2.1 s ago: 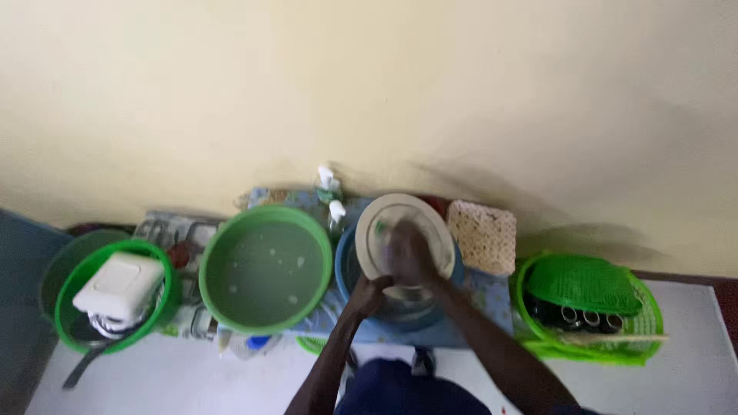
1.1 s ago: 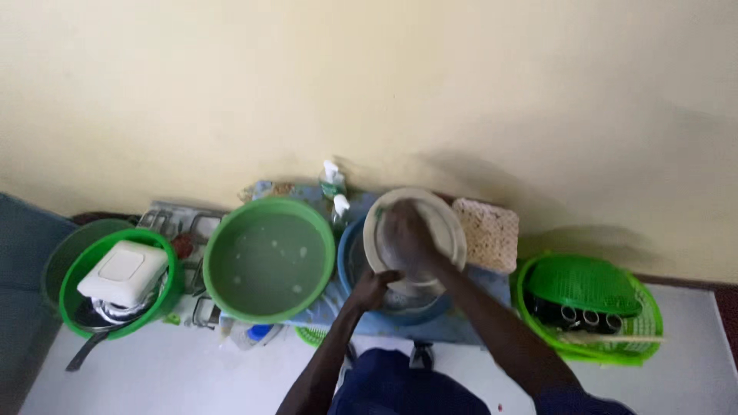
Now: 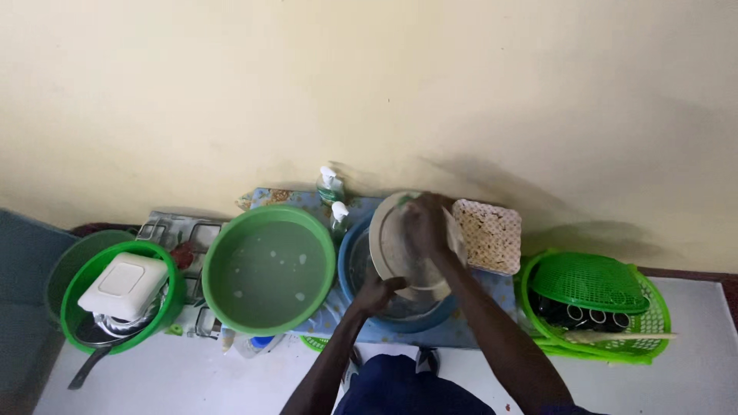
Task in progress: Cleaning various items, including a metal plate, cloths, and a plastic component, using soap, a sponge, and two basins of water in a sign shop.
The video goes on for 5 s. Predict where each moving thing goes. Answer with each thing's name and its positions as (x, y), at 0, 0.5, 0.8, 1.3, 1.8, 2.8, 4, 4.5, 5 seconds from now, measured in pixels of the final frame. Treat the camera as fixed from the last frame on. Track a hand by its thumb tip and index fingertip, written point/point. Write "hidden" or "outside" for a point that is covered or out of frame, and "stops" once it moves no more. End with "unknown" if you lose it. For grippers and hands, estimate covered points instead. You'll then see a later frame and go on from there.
round metal plate: (417, 244) (400, 231) (394, 225) (398, 242) (411, 238) (402, 231) (428, 257) (425, 255) (392, 227)
green sponge: (407, 204) (392, 267) (430, 238) (365, 253) (373, 228) (392, 215) (383, 215) (381, 206) (432, 217)
left hand: (401, 280)/(404, 271) (375, 247)/(384, 240) (384, 255)/(379, 237) (369, 271)/(375, 261) (380, 277)/(386, 258) (395, 254)/(396, 241) (408, 279)/(399, 246) (400, 274)/(396, 251) (388, 262)/(384, 247)
right hand: (409, 203)/(408, 209) (393, 272)/(400, 275) (437, 241)/(437, 240) (362, 255)/(365, 261) (378, 235)/(380, 235) (391, 245)/(392, 215) (379, 216)/(387, 219) (383, 212)/(383, 208) (446, 195)/(430, 204)

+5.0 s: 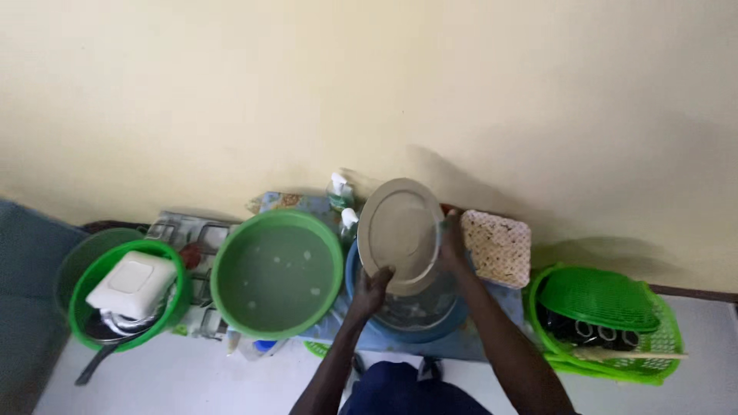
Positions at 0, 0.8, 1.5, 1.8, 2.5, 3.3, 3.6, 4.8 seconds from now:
round metal plate: (401, 236) (421, 271) (441, 273) (444, 274) (438, 266) (445, 274) (445, 271) (457, 269)
green sponge: (442, 226) (463, 221) (420, 224) (407, 230) (423, 212) (415, 226) (393, 234) (422, 225)
left hand: (397, 271)/(393, 256) (394, 271)/(394, 248) (423, 277)/(412, 247) (417, 280)/(416, 258) (409, 268)/(406, 237) (420, 269)/(419, 245) (419, 268)/(415, 258) (429, 267)/(420, 251)
right hand: (456, 205)/(439, 213) (465, 210)/(458, 209) (416, 205)/(426, 222) (405, 223)/(407, 235) (424, 195)/(422, 199) (419, 206)/(422, 216) (400, 223)/(405, 227) (426, 214)/(427, 226)

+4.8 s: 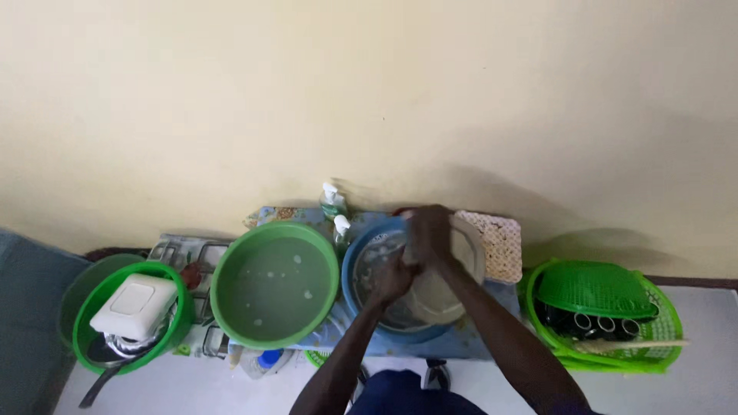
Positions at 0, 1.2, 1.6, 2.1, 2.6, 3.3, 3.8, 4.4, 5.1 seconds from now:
round metal plate: (445, 269) (410, 256) (419, 272) (405, 257) (394, 237) (436, 266) (378, 207) (369, 222) (403, 248)
green sponge: (409, 228) (433, 222) (404, 216) (435, 220) (436, 243) hidden hidden (441, 216) (388, 155)
left hand: (419, 269)/(409, 254) (394, 256)/(392, 236) (403, 264)/(395, 242) (384, 251)/(380, 243) (369, 251)/(361, 245) (406, 263)/(407, 254) (356, 225)/(349, 226) (336, 238)/(341, 230) (364, 248)/(371, 248)
right hand: (412, 217)/(414, 228) (437, 209)/(436, 215) (393, 211)/(401, 219) (444, 207)/(435, 223) (427, 233)/(434, 239) (391, 225)/(400, 230) (407, 234)/(399, 231) (432, 219)/(428, 206) (385, 153)/(382, 170)

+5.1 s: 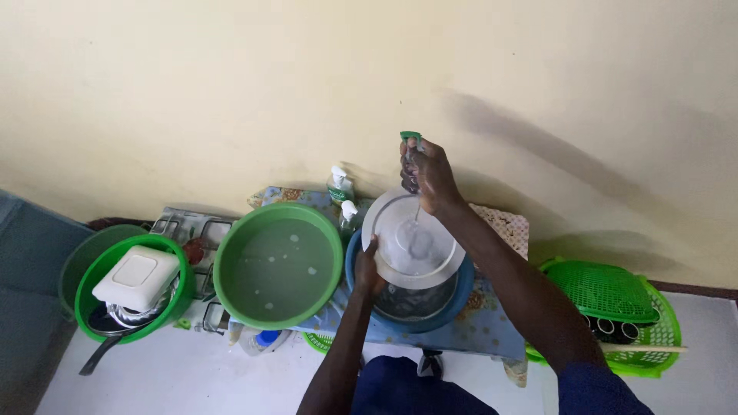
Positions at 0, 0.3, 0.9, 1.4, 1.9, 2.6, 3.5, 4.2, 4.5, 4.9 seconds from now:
round metal plate: (414, 237) (417, 240) (420, 246) (422, 251) (410, 241) (406, 241) (417, 232) (410, 233) (413, 229) (420, 233)
green sponge: (411, 141) (407, 149) (419, 221) (397, 229) (387, 253) (386, 261) (394, 239) (391, 249) (386, 240) (389, 225)
left hand: (375, 234)/(381, 235) (377, 237)/(384, 238) (379, 229)/(376, 229) (374, 228)/(381, 234) (366, 217)/(373, 223) (365, 217)/(368, 223) (374, 211)/(377, 219) (368, 204)/(371, 209) (369, 201)/(373, 213) (375, 203)/(378, 211)
right hand: (408, 139)/(403, 156) (404, 141)/(407, 166) (408, 250)/(408, 224) (387, 257)/(388, 236) (379, 282)/(376, 258) (379, 289)/(375, 265) (381, 266)/(380, 246) (384, 272)/(382, 250) (380, 264)/(378, 243) (377, 249)/(377, 224)

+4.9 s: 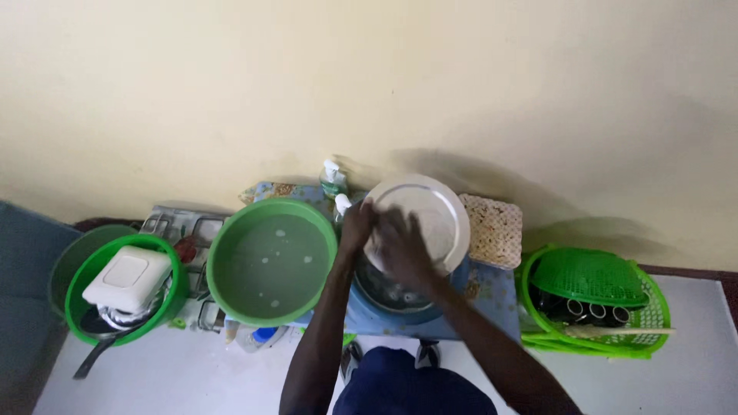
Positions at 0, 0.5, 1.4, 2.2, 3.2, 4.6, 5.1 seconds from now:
round metal plate: (416, 226) (406, 223) (410, 238) (408, 206) (395, 237) (404, 237) (409, 252)
green sponge: (385, 219) (412, 203) (380, 231) (385, 241) (384, 261) hidden (372, 243)
left hand: (370, 197)/(374, 205) (364, 189)/(367, 203) (362, 206)/(367, 223) (365, 198)/(362, 204) (356, 221)/(356, 221) (367, 233)/(388, 245) (381, 261)/(384, 241)
right hand: (373, 244)/(373, 219) (400, 234)/(404, 205) (368, 260)/(367, 235) (379, 276)/(377, 255) (373, 291)/(367, 260) (366, 270)/(363, 244) (382, 262)/(371, 242)

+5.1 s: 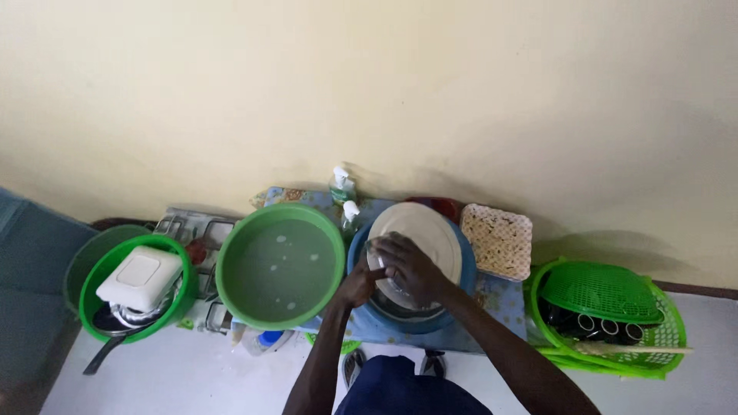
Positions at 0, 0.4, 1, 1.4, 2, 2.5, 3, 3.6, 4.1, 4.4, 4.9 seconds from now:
round metal plate: (415, 255) (422, 256) (417, 252) (415, 253) (408, 268) (409, 270) (403, 237) (414, 269) (398, 257) (410, 244) (409, 204)
green sponge: (378, 244) hidden hidden hidden (447, 265) (455, 274) (440, 267) (451, 274) (464, 283) (450, 279) (450, 284)
left hand: (387, 263)/(390, 244) (391, 266)/(398, 246) (393, 263)/(397, 257) (385, 260)/(397, 257) (381, 253)/(367, 256) (391, 231)/(384, 233) (377, 203)/(376, 216) (385, 244)/(378, 241) (393, 221)/(391, 219) (406, 209)/(404, 209) (371, 185)/(373, 185)
right hand: (387, 264)/(377, 244) (396, 252)/(392, 234) (402, 243)/(394, 235) (412, 232)/(407, 229) (449, 259)/(446, 253) (459, 266)/(456, 264) (446, 261)/(444, 259) (456, 264)/(455, 261) (470, 277)/(468, 271) (460, 277)/(459, 271) (458, 279)/(456, 274)

